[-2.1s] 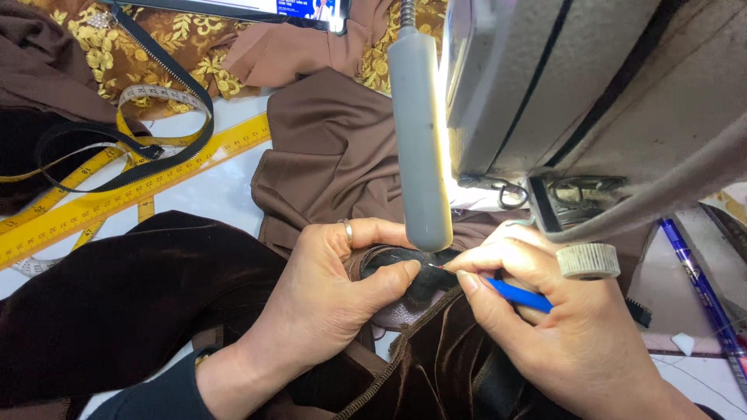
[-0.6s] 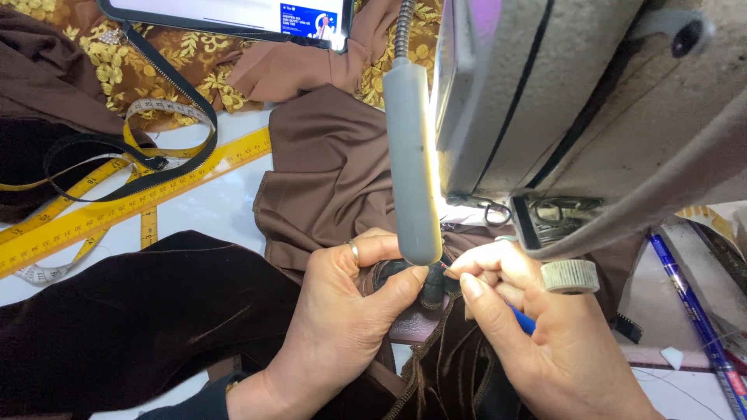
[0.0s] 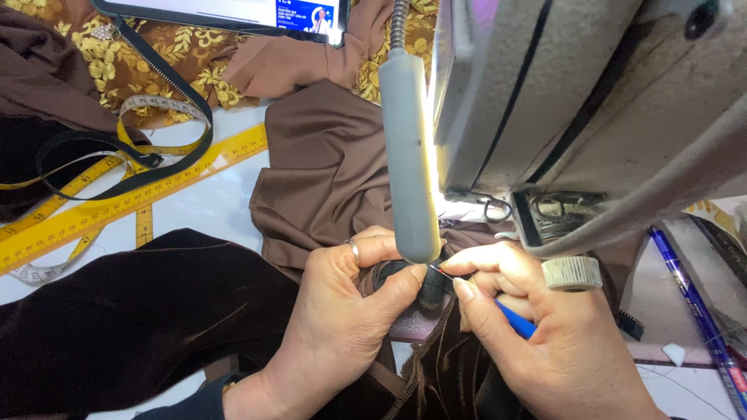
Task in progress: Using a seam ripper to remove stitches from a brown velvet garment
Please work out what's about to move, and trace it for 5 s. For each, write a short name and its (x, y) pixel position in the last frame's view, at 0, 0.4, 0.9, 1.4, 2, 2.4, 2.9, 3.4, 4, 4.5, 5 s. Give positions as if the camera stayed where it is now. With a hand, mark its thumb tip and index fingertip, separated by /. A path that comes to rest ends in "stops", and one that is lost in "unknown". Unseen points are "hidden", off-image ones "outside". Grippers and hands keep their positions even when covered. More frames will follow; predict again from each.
blue seam ripper: (504, 312) (505, 314) (539, 315) (500, 289) (486, 292) (479, 313) (474, 282) (468, 289) (458, 311) (471, 291) (480, 287)
brown velvet garment: (438, 338) (439, 341) (440, 341) (425, 345) (424, 352) (408, 370) (421, 352) (411, 351) (405, 358) (409, 352) (410, 348)
left hand: (427, 266)/(445, 256) (427, 267)/(448, 252) (423, 272)/(431, 243) (407, 280)/(396, 264) (398, 289)/(394, 278) (406, 287)/(395, 277) (420, 301)/(404, 290) (426, 278)/(397, 288) (403, 298)/(395, 301) (401, 294)/(403, 295) (397, 291)/(396, 293)
right hand: (462, 291)/(448, 284) (460, 291)/(448, 273) (487, 273)/(454, 279) (453, 280)/(453, 287) (433, 284)/(417, 294) (424, 310)/(403, 330) (424, 278)/(419, 312) (428, 283)/(430, 320) (421, 292)/(429, 316) (423, 287)/(441, 321) (433, 288)/(437, 309)

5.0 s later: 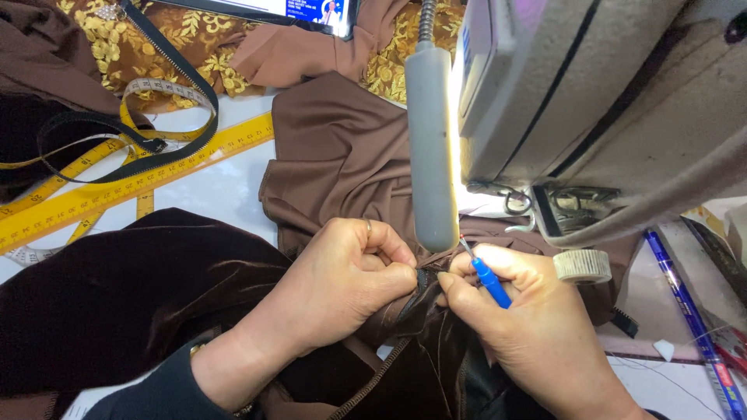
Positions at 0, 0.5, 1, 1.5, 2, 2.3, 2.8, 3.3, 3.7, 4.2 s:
blue seam ripper: (488, 279) (487, 280) (487, 281) (488, 287) (474, 300) (494, 291) (486, 289) (478, 285) stops
brown velvet garment: (418, 336) (418, 335) (438, 350) (419, 340) (415, 344) stops
left hand: (407, 280)/(406, 282) (408, 281)/(410, 282) (438, 323)/(417, 278) (401, 286)/(388, 276) (381, 272)/(385, 302) (394, 267)/(386, 305) (418, 269)/(399, 291) (415, 264)/(413, 280) (434, 277)/(422, 283) (434, 284)/(423, 281)
right hand: (441, 278)/(445, 299) (440, 279)/(441, 304) (444, 275)/(431, 298) (449, 281)/(464, 285) (446, 293)/(440, 270) (451, 284)/(450, 267) (434, 286)/(445, 284) (438, 279)/(448, 285) (444, 278)/(443, 268) (442, 283)/(441, 286)

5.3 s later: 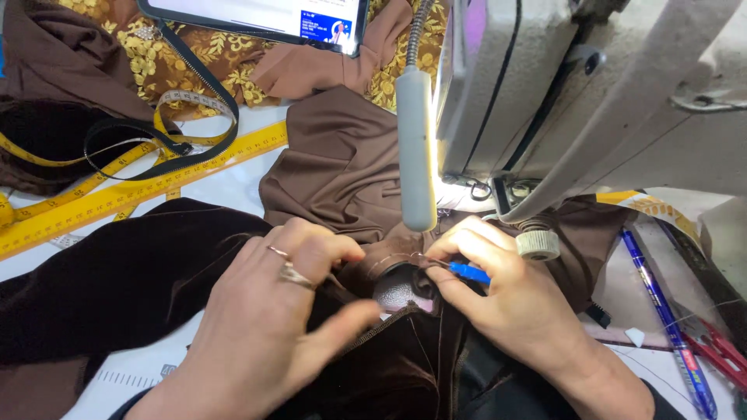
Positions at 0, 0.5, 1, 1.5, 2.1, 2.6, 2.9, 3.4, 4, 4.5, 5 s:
blue seam ripper: (466, 271) (483, 269) (479, 275) (477, 281) (471, 280) (475, 278) (476, 280) (473, 284) (479, 274) (483, 277) (501, 297)
brown velvet garment: (406, 341) (402, 324) (411, 332) (413, 332) (414, 330) (417, 331) (415, 333) (415, 335) (417, 334) (414, 330) (414, 319)
left hand: (377, 308)/(356, 258) (363, 245)/(373, 222) (413, 285)/(407, 302) (411, 284)/(400, 299) (413, 283)/(395, 302) (412, 280)/(391, 297) (414, 282)/(408, 298) (408, 284)/(387, 296) (424, 285)/(394, 301) (420, 273)/(400, 294) (415, 260)/(402, 283)
right hand: (431, 272)/(431, 267) (438, 275)/(442, 278) (437, 283)/(444, 287) (434, 289)/(442, 292) (432, 282)/(441, 286) (442, 281)/(447, 286) (440, 284)/(443, 284) (436, 288)/(439, 283) (446, 273)/(447, 279) (447, 276)/(430, 270) (451, 275)/(426, 256)

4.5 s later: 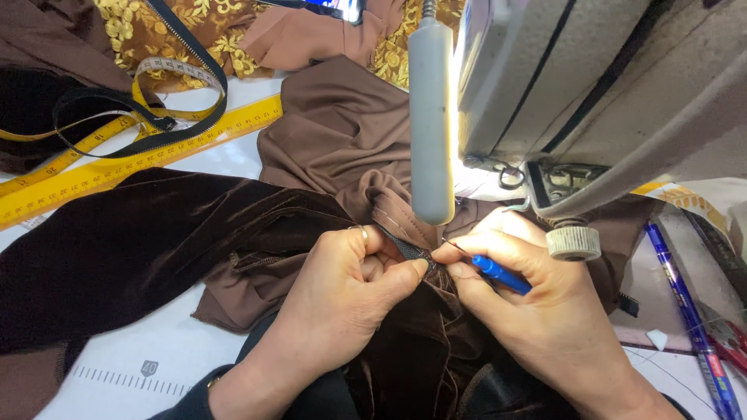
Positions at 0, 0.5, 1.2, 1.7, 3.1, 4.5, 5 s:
blue seam ripper: (495, 270) (514, 291) (515, 291) (516, 292) (516, 291) (511, 293) (511, 296)
left hand: (425, 263)/(403, 285) (420, 248)/(406, 273) (421, 251)/(409, 272) stops
right hand: (456, 267)/(437, 260) (460, 266)/(433, 245) (461, 267)/(437, 245) (459, 269)/(435, 246) (465, 272)/(440, 249) stops

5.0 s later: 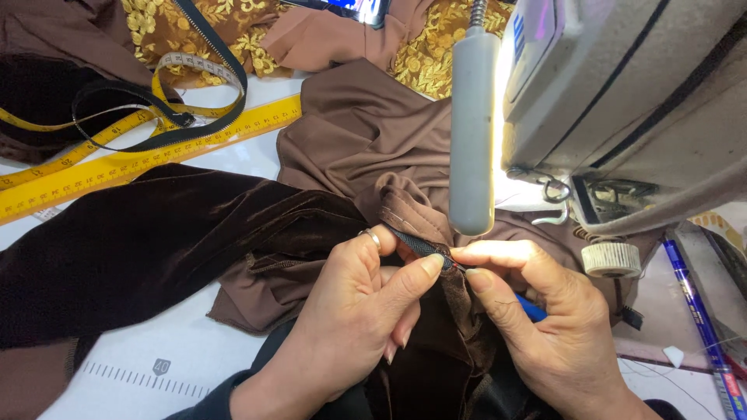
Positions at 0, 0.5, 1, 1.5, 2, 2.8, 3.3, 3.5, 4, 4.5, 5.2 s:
blue seam ripper: (525, 304) (519, 302) (526, 281) (514, 279) (518, 278) (524, 284) (539, 283) (527, 283) (521, 281) (513, 281) (504, 274)
brown velvet garment: (441, 327) (443, 330) (441, 331) (442, 333) (441, 333) (444, 334) (442, 334) (442, 334) (445, 335) (442, 334) (419, 332)
left hand: (439, 257)/(426, 277) (442, 262)/(428, 284) (443, 262)/(425, 285) (447, 270)/(402, 289) (444, 270)/(413, 291) (436, 273)/(429, 295) (439, 270)/(428, 289) (442, 270)/(426, 291) (446, 273)/(429, 296) (445, 271)/(430, 292) (401, 241)/(394, 230)
right hand: (475, 277)/(459, 255) (468, 282)/(461, 266) (474, 271)/(482, 273) (467, 277)/(470, 273) (463, 280)/(464, 272) (467, 281)/(469, 276) (489, 274)/(492, 276) (471, 277)/(476, 269) (481, 275)/(492, 281) (469, 277)/(483, 284) (452, 295)/(473, 266)

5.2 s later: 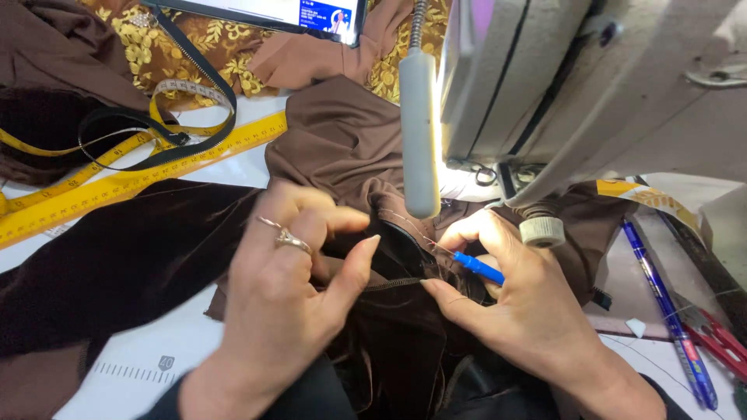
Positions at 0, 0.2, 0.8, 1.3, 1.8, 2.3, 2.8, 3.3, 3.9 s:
blue seam ripper: (475, 265) (475, 264) (482, 267) (473, 266) (461, 272) stops
left hand: (374, 238)/(367, 228) (385, 248)/(393, 194) (383, 259)/(413, 248) (412, 250)/(405, 254) (410, 254)/(405, 259) (405, 254)/(404, 257) (397, 269)/(403, 258) (404, 273)/(399, 261) (405, 273)/(403, 262)
right hand: (430, 288)/(447, 260) (434, 284)/(445, 254) (441, 273)/(447, 257) (417, 298)/(440, 257) (435, 274)/(435, 257) (415, 291)/(428, 255) (434, 272)/(438, 266) (421, 276)/(429, 256) (429, 271)/(431, 261)

